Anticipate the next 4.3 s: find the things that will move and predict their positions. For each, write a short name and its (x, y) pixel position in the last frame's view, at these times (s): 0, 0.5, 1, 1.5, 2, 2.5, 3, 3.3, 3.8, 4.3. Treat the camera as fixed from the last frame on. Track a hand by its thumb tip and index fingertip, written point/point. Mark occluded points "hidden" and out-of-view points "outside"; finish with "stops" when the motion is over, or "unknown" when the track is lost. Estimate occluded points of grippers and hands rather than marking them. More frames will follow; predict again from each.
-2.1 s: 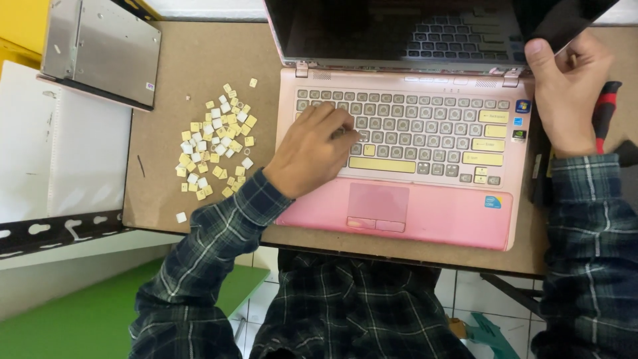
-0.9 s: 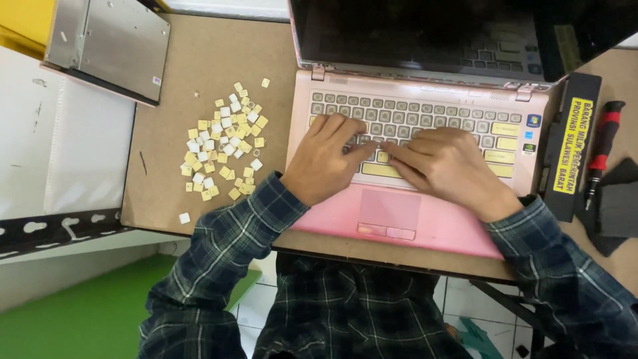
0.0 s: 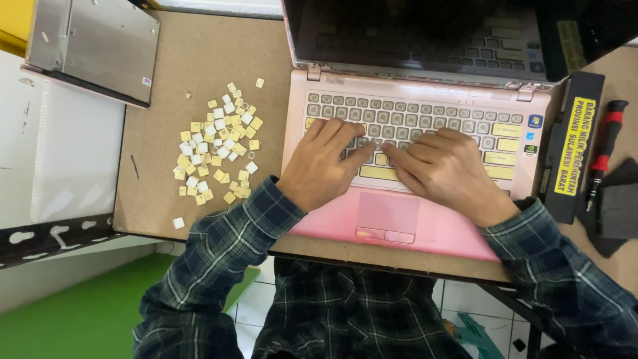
right hand: (394, 157)/(393, 156) (395, 156)/(394, 155) (393, 154)/(390, 154) (394, 155)/(392, 155) (392, 155)/(388, 154) (396, 151)/(386, 149) (388, 154)/(381, 145) stops

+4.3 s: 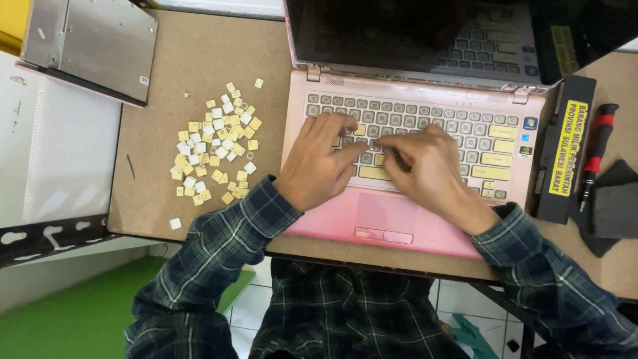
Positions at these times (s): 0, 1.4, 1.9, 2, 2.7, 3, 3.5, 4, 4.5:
left hand: (349, 149)/(363, 150) (358, 146)/(372, 147) (363, 135)/(369, 144) (364, 136)/(369, 144) (363, 138)/(376, 146) (360, 135)/(370, 142) (362, 137)/(372, 144) (372, 140)/(378, 134) (369, 147)/(374, 128)
right hand: (386, 155)/(377, 146) (399, 156)/(391, 149) (395, 156)/(388, 155) (395, 155)/(388, 156) (393, 158)/(385, 159) (399, 153)/(386, 150) (396, 155)/(385, 155) (398, 155)/(383, 156) (407, 148)/(393, 144)

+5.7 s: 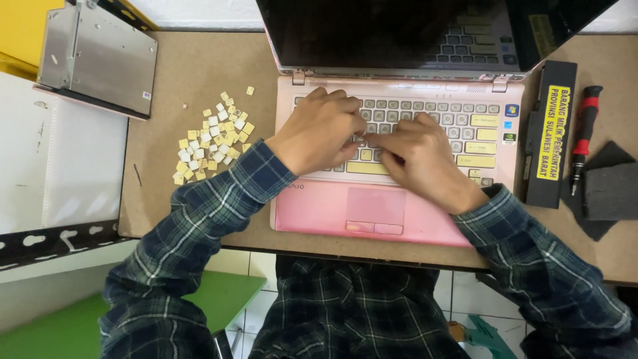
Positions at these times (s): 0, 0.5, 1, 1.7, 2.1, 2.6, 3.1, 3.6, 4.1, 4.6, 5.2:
yellowed keycap: hidden hidden hidden (238, 141) (367, 178) (315, 141) (289, 148) (214, 142) hidden hidden hidden
left hand: (352, 144)/(355, 138) (356, 143)/(359, 140) (354, 147)/(356, 143) (233, 152)/(239, 147) (362, 187)/(364, 174) (312, 140)/(316, 137) (288, 157)/(292, 138) (214, 147)/(212, 136) (306, 165)/(308, 162) (301, 163)/(309, 159) (310, 161)/(310, 161)
right hand: (382, 148)/(369, 141) (380, 148)/(369, 145) (380, 150)/(367, 145) (394, 152)/(375, 124) (402, 163)/(338, 143) (396, 181)/(357, 142) (399, 135)/(388, 123) (380, 144)/(377, 144) (380, 145)/(376, 149) stops

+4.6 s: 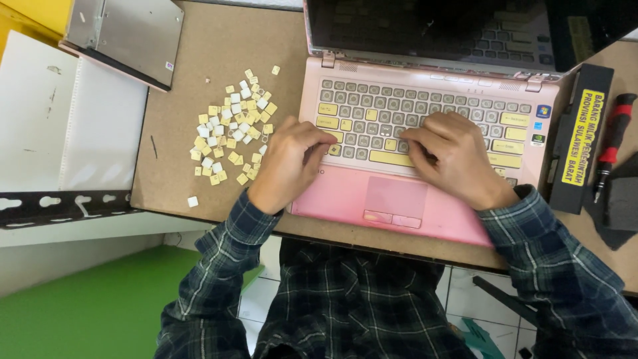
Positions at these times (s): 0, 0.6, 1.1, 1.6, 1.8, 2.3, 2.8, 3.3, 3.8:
left hand: (325, 149)/(334, 145) (335, 147)/(335, 147) (336, 148)/(334, 149) (339, 147)/(335, 146) (336, 147)/(336, 150) (334, 164)/(339, 152) (334, 166)/(339, 148) (334, 174)/(340, 152) (330, 171)/(337, 155)

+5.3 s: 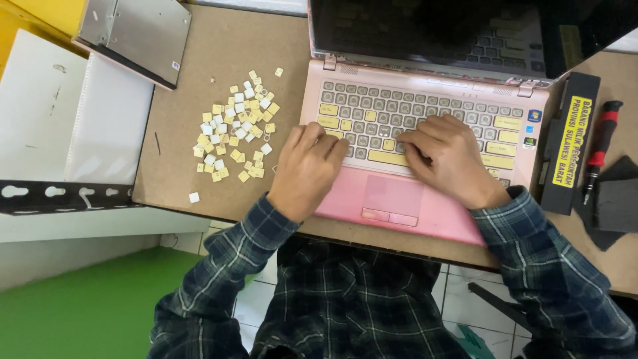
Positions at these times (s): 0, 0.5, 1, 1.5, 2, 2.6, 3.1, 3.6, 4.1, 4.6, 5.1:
white square keycap: hidden hidden hidden hidden hidden hidden hidden (222, 133) (230, 152) (258, 156) (270, 160)
left hand: (338, 145)/(342, 146) (186, 113)/(194, 104) (204, 137)/(206, 129) (241, 137)/(237, 117) (210, 123)/(214, 115) (215, 127)/(212, 120) (203, 126)/(203, 119) (221, 137)/(221, 136) (228, 152)/(224, 141) (251, 149)/(271, 130) (266, 162)/(274, 152)

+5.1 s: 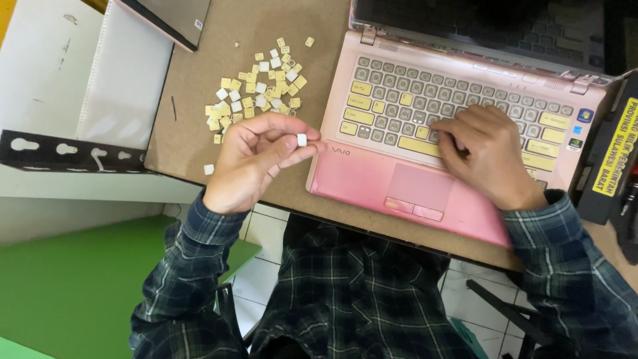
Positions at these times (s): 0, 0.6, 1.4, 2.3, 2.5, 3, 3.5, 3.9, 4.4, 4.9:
white square keycap: (301, 140) (262, 103) (259, 101) hidden hidden hidden hidden hidden hidden hidden
left hand: (297, 142)/(306, 131) (256, 111)/(258, 108) (252, 107)/(254, 98) (245, 90)/(248, 81) (251, 91)/(254, 83) (293, 116)/(288, 119) (278, 109)/(278, 113) (296, 143)/(296, 137) (296, 153)/(298, 144) (300, 148)/(301, 145)

